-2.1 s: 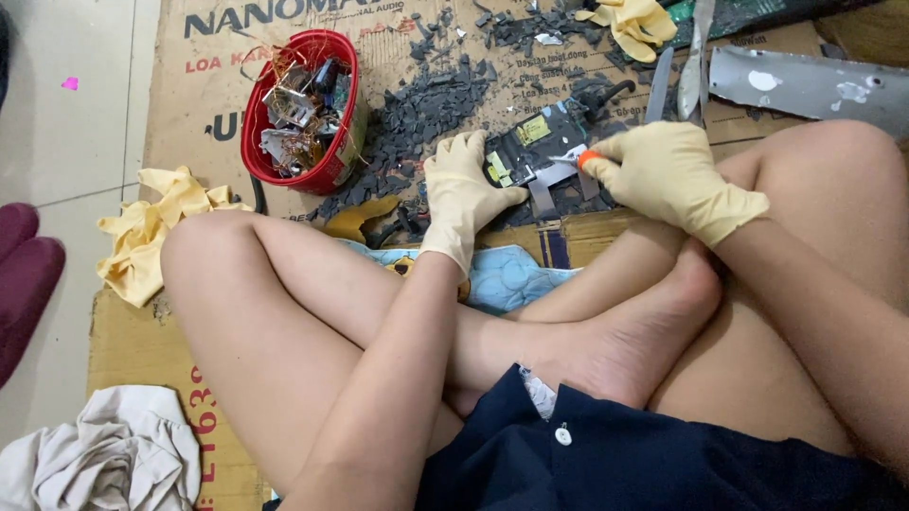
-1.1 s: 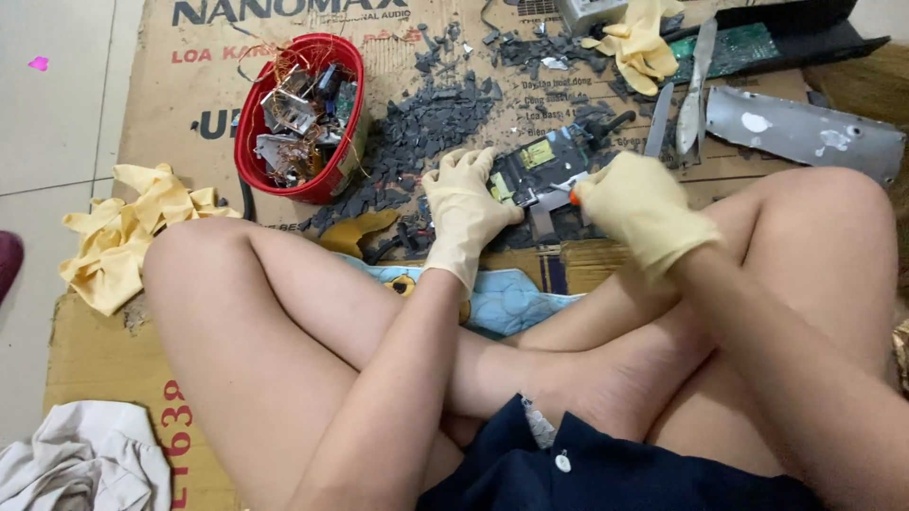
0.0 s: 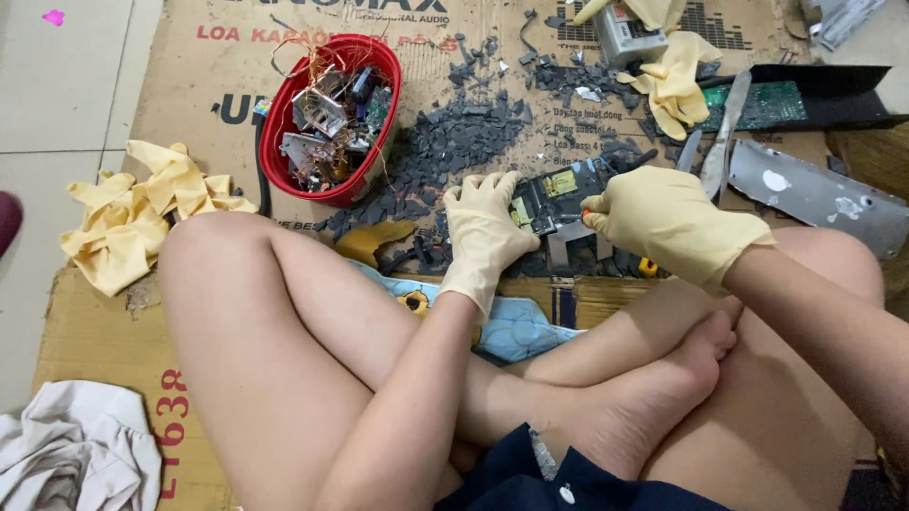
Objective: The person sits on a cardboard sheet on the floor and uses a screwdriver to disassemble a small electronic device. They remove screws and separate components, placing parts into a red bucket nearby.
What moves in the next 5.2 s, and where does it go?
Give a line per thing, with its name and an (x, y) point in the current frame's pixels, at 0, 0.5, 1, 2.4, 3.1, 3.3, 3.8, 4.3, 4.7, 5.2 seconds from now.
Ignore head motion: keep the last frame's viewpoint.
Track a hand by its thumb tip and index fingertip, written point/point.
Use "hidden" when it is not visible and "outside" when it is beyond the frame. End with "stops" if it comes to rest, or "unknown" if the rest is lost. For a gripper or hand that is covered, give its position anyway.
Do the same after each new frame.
orange-handled screwdriver: (587, 214) (595, 214) (590, 214) (598, 216) (592, 214) (592, 210) (602, 205) (601, 214) (594, 218) (605, 224)
right hand: (590, 218)/(597, 211) (596, 214)/(609, 212) (593, 216)/(605, 215) (608, 216)/(605, 210) (593, 214)/(609, 224) (597, 206)/(617, 219) (610, 207)/(619, 205) (603, 221)/(615, 222) (597, 227)/(596, 209) (615, 234)/(615, 218)

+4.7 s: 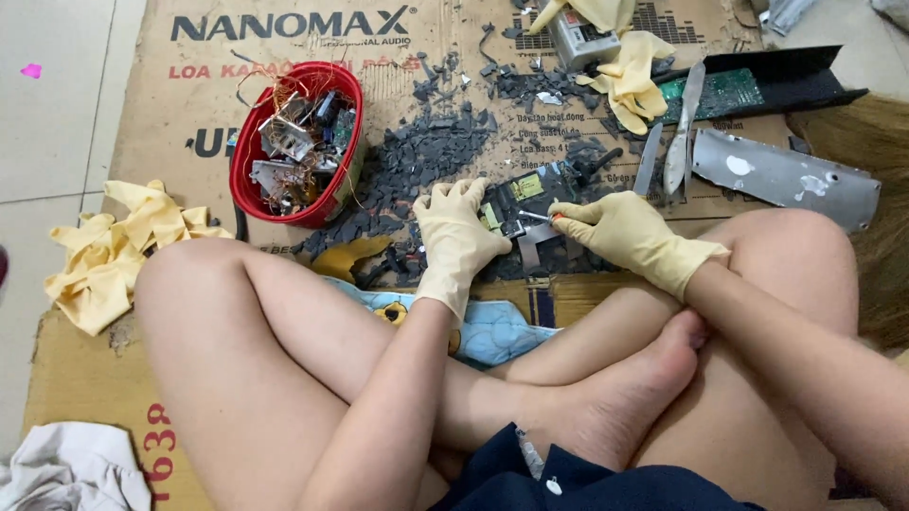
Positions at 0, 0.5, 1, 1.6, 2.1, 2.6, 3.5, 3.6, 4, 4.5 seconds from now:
orange-handled screwdriver: (554, 219) (564, 224) (549, 222) (567, 196) (561, 196) (561, 198) (554, 209) (551, 209) (542, 210) (546, 218)
left hand: (509, 245)/(486, 185) (507, 248)/(483, 187) (528, 236)/(512, 192) (532, 219)/(511, 223) (523, 211)/(513, 220) (468, 197)/(421, 141) (526, 254)/(494, 181) stops
right hand: (557, 227)/(556, 210) (573, 232)/(574, 217) (552, 231)/(554, 215) (572, 207)/(575, 191) (567, 207)/(568, 190) (564, 206)/(565, 190) (566, 216)/(558, 197) (558, 211)/(560, 204) (557, 211)/(567, 220) (545, 225)/(550, 214)

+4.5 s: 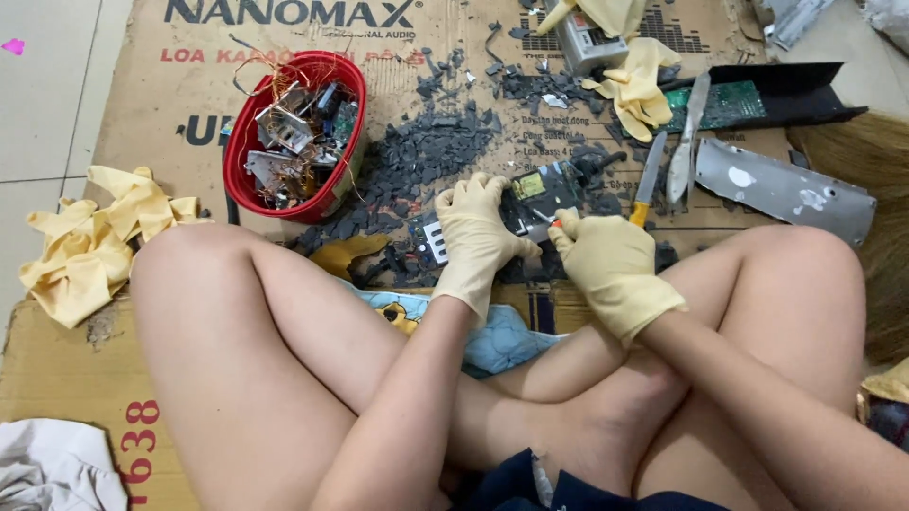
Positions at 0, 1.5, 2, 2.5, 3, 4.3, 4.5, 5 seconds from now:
left hand: (533, 258)/(509, 187) (504, 260)/(504, 184) (498, 247)/(507, 186) (498, 243)/(511, 188) (492, 237)/(512, 187) (536, 215)/(501, 224) (534, 215)/(500, 224) (525, 214)/(501, 222)
right hand: (555, 230)/(559, 219) (559, 234)/(563, 216) (576, 223)/(570, 197) (557, 212)/(567, 202) (556, 220)/(563, 218) (566, 231)/(566, 213) (565, 232)/(565, 215) (574, 233)/(573, 220)

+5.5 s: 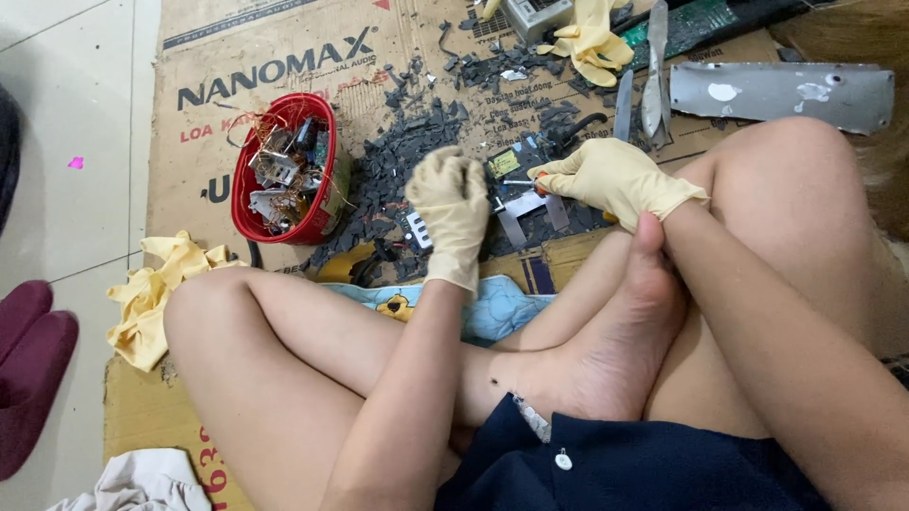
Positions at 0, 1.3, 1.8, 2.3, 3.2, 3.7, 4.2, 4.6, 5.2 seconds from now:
left hand: (474, 162)/(476, 177) (466, 235)/(475, 160) (460, 253)/(468, 193) (488, 250)/(450, 150) (481, 233)/(457, 180) stops
right hand: (542, 183)/(545, 170) (545, 186)/(550, 178) (546, 184)/(549, 174) (540, 186)/(546, 174) (556, 186)/(575, 172) (547, 185)/(568, 179) (549, 182)/(562, 178) (546, 196)/(563, 189) (548, 202)/(562, 197)

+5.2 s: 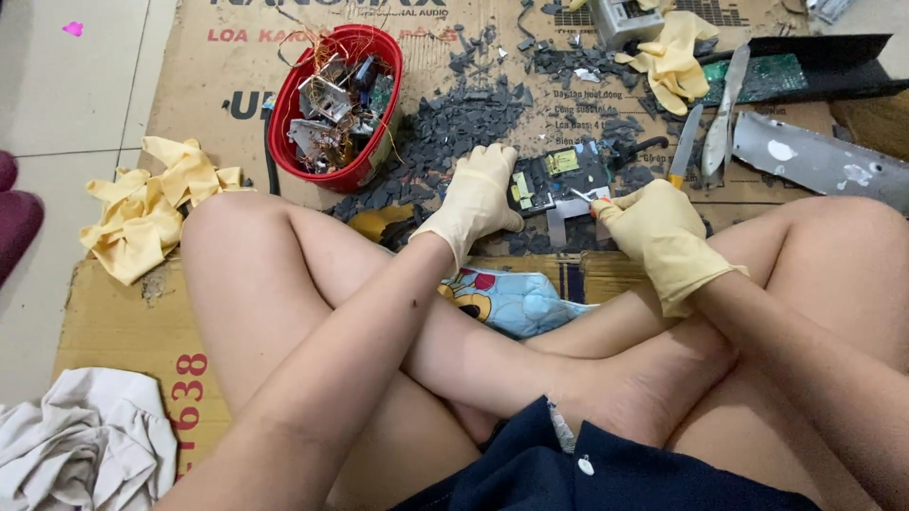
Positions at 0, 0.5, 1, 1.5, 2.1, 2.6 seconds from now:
left hand: (513, 226)/(508, 166) (513, 226)/(509, 166) (516, 228)/(511, 169) (515, 225)/(509, 167) (514, 227)/(509, 167) (532, 221)/(510, 165)

